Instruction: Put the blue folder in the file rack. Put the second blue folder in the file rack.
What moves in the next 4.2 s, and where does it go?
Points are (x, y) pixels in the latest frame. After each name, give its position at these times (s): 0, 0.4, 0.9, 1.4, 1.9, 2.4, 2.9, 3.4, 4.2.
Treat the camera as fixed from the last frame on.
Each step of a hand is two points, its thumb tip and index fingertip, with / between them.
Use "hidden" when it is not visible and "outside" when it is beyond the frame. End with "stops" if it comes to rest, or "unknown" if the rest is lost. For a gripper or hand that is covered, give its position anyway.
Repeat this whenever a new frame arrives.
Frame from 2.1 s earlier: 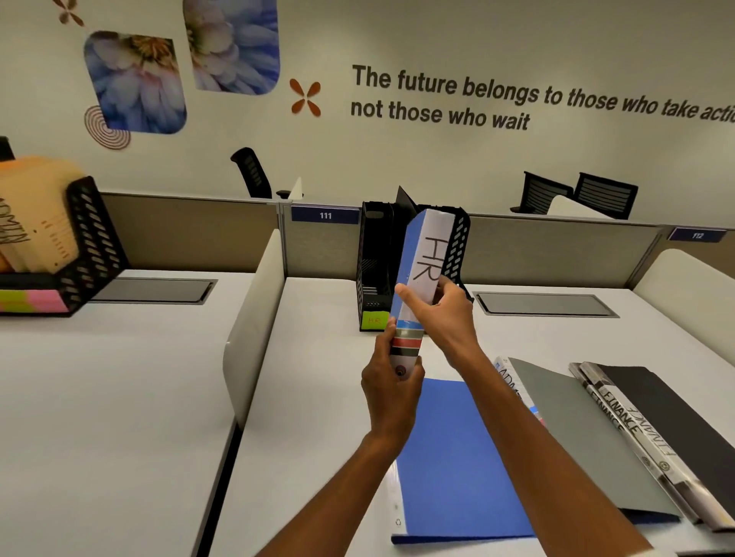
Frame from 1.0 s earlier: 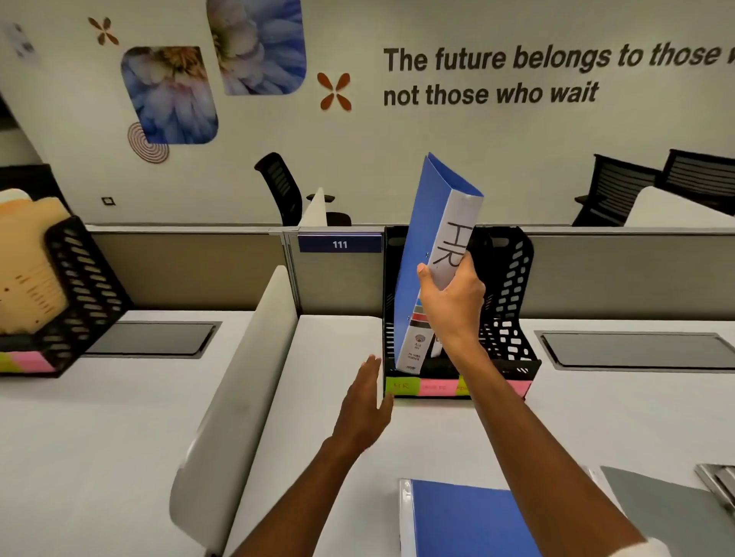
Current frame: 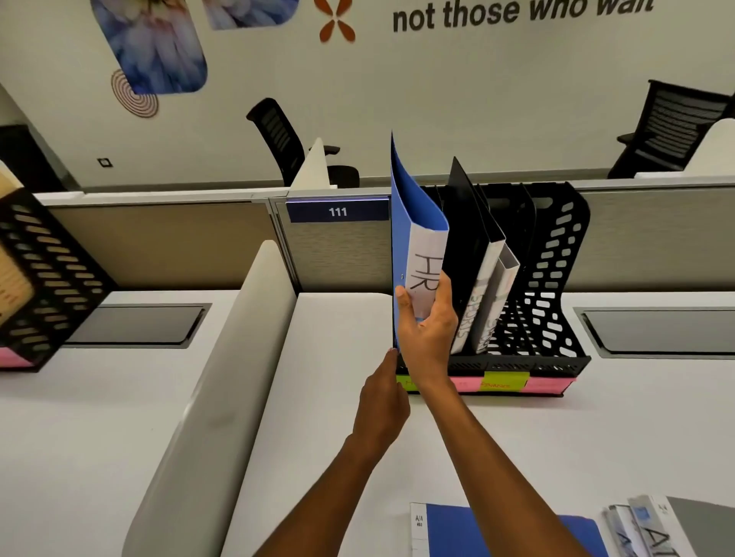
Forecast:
blue HR folder: (419, 258) (406, 261) (403, 272) (403, 281) stops
blue HR folder: (454, 534) (454, 534) (454, 534) (454, 534) (454, 534) (454, 534) outside outside (485, 416)
left hand: (408, 378)/(397, 349) (415, 383)/(407, 359) (415, 393)/(399, 343) (402, 454)/(376, 402) outside/(388, 533) outside outside outside outside
right hand: (400, 287)/(429, 265) (389, 303)/(421, 275) (392, 338)/(420, 311) (418, 427)/(444, 388) outside/(490, 530) outside outside outside outside

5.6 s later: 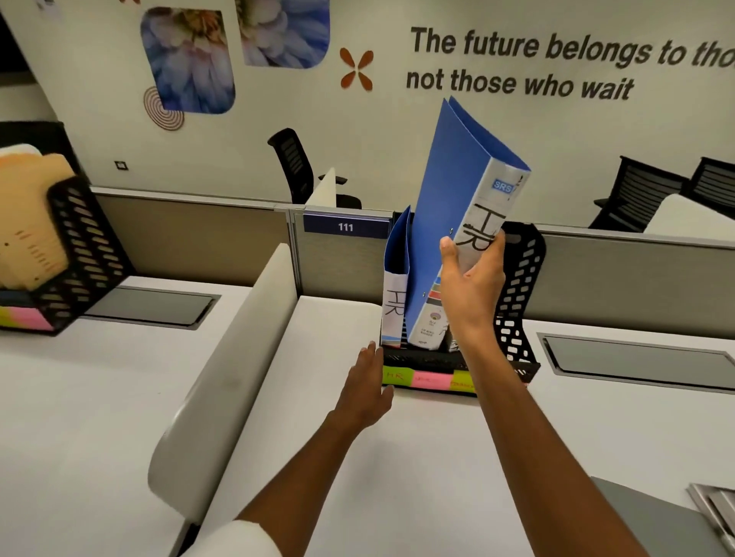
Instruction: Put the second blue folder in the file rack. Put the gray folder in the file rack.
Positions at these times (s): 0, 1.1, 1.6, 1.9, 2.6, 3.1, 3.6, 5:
blue HR folder: (462, 224) (424, 252) (415, 257) (415, 259) (412, 278) stops
gray ADMIN folder: (655, 523) (655, 523) (655, 523) (655, 523) (655, 523) (655, 523) (655, 523) (596, 554)
left hand: (389, 382)/(378, 342) (386, 376)/(383, 336) (382, 379)/(382, 338) (382, 379)/(382, 338) (381, 380)/(382, 338) (394, 411)/(381, 371) (466, 479)/(446, 429) outside
right hand: (447, 237)/(476, 220) (406, 284)/(431, 270) (418, 241)/(412, 219) (421, 230)/(410, 222) (416, 268)/(408, 256) (433, 364)/(446, 331) (512, 464)/(529, 430) outside

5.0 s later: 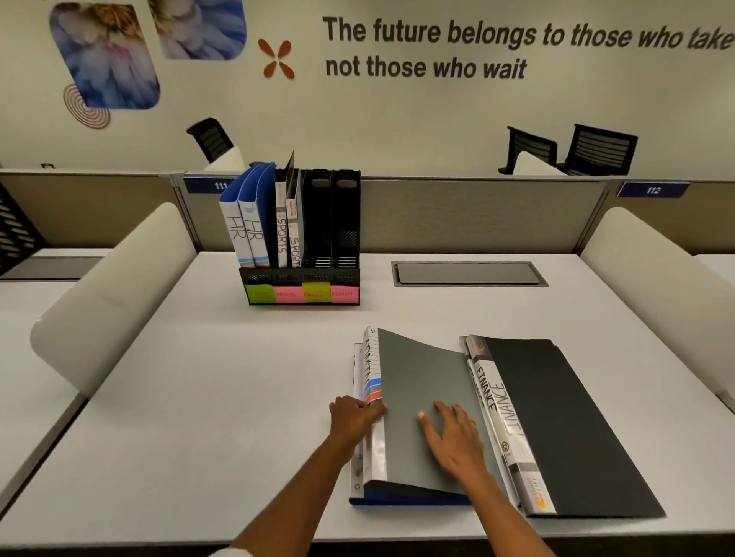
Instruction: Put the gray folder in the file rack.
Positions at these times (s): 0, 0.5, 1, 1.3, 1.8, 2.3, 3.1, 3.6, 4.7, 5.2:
gray ADMIN folder: (423, 408) (412, 364) (352, 249) (328, 207) (328, 158) (337, 171) (335, 171) (332, 182) (335, 209) (339, 217)
left hand: (387, 405)/(372, 408) (397, 354)/(390, 361) (387, 280)/(374, 273) (362, 266)/(346, 241) (359, 227)/(336, 193) (331, 278)/(314, 251) (310, 286)/(316, 258) (312, 285)/(317, 258) (317, 287)/(317, 257) (323, 312)/(317, 289)
right hand: (421, 414)/(436, 401) (431, 360)/(434, 364) (386, 238)/(393, 243) (341, 206)/(360, 206) (349, 159)/(367, 151) (348, 174)/(367, 165) (340, 183)/(356, 172) (332, 195)/(345, 187) (326, 217)/(335, 193) (355, 279)/(375, 253)

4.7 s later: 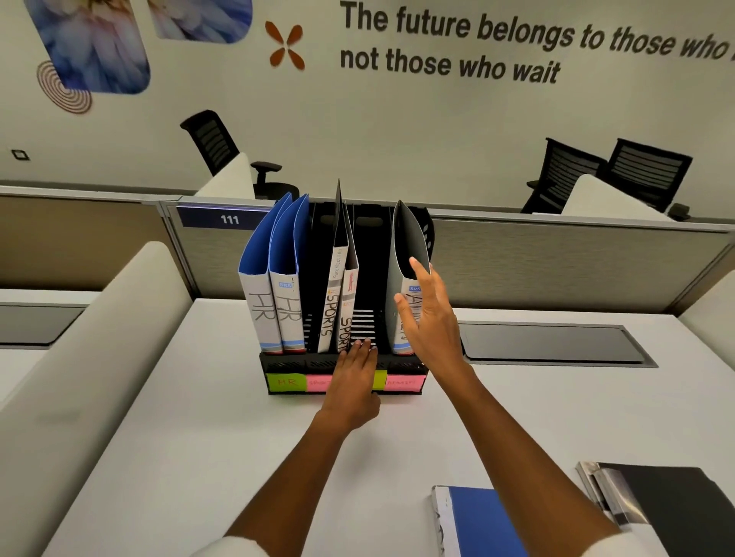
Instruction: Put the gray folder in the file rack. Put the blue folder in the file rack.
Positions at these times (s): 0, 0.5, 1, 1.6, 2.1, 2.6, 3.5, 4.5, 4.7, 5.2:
blue ADMIN folder: (477, 525) (477, 525) (477, 525) (477, 525) (480, 538) (456, 410) (458, 290) (452, 240) (451, 239) (443, 237)
left hand: (373, 387)/(373, 340) (391, 442)/(378, 398) outside/(410, 506) outside outside (569, 497)/(541, 496) (420, 382)/(408, 351) (368, 379)/(372, 345) (371, 381)/(374, 348) (376, 381)/(375, 353)
right hand: (400, 297)/(416, 261) (444, 397)/(474, 356) (523, 547)/(550, 503) outside outside (595, 501)/(566, 460) (512, 253)/(554, 219) (458, 250)/(493, 237) (455, 250)/(491, 237) (439, 249)/(472, 237)

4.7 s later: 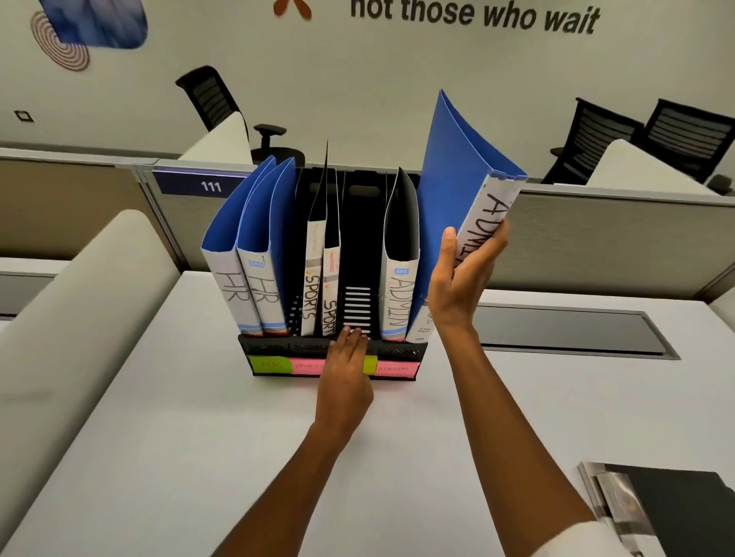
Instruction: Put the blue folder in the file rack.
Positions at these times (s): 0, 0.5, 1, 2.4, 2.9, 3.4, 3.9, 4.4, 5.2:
blue ADMIN folder: (459, 212) (448, 209) (449, 208) (444, 212) (427, 228) (424, 225) (433, 212) (440, 209) (428, 224)
right hand: (454, 227)/(498, 212) (435, 227)/(475, 212) (427, 255)/(460, 243) (438, 226)/(491, 178) (431, 161)/(424, 144) (424, 168)/(427, 145) (416, 246)/(433, 250) (413, 299)/(419, 299) (443, 152)/(434, 128)

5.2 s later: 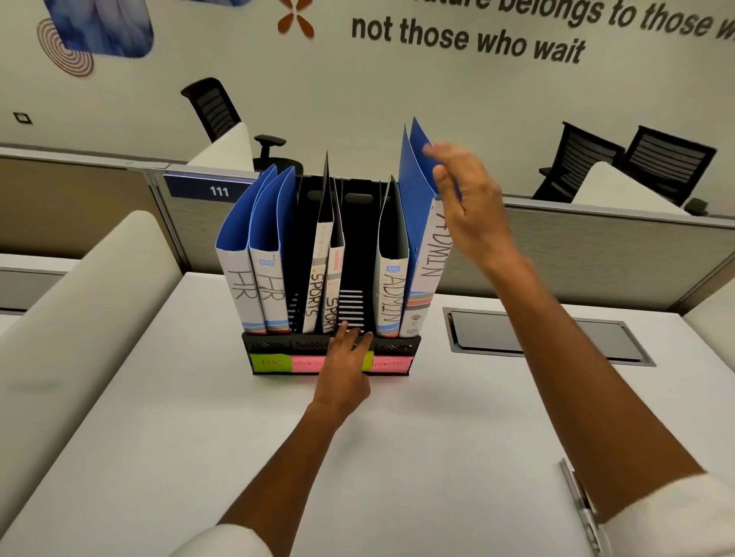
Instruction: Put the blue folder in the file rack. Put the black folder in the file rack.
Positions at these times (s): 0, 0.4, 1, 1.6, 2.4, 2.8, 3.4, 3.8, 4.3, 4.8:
blue ADMIN folder: (425, 230) (421, 234) (416, 263) (420, 270) stops
black FINANCE folder: (674, 508) (674, 508) (674, 508) (674, 508) (674, 508) (674, 508) (674, 508) outside outside (670, 485)
left hand: (356, 368)/(366, 328) (356, 368)/(366, 327) (355, 369)/(366, 328) (367, 395)/(359, 347) (501, 545)/(476, 480) outside outside outside outside outside
right hand: (440, 165)/(433, 144) (436, 185)/(419, 181) (426, 242)/(412, 232) (440, 320)/(456, 287) (575, 537)/(586, 491) outside outside outside outside outside/(694, 453)

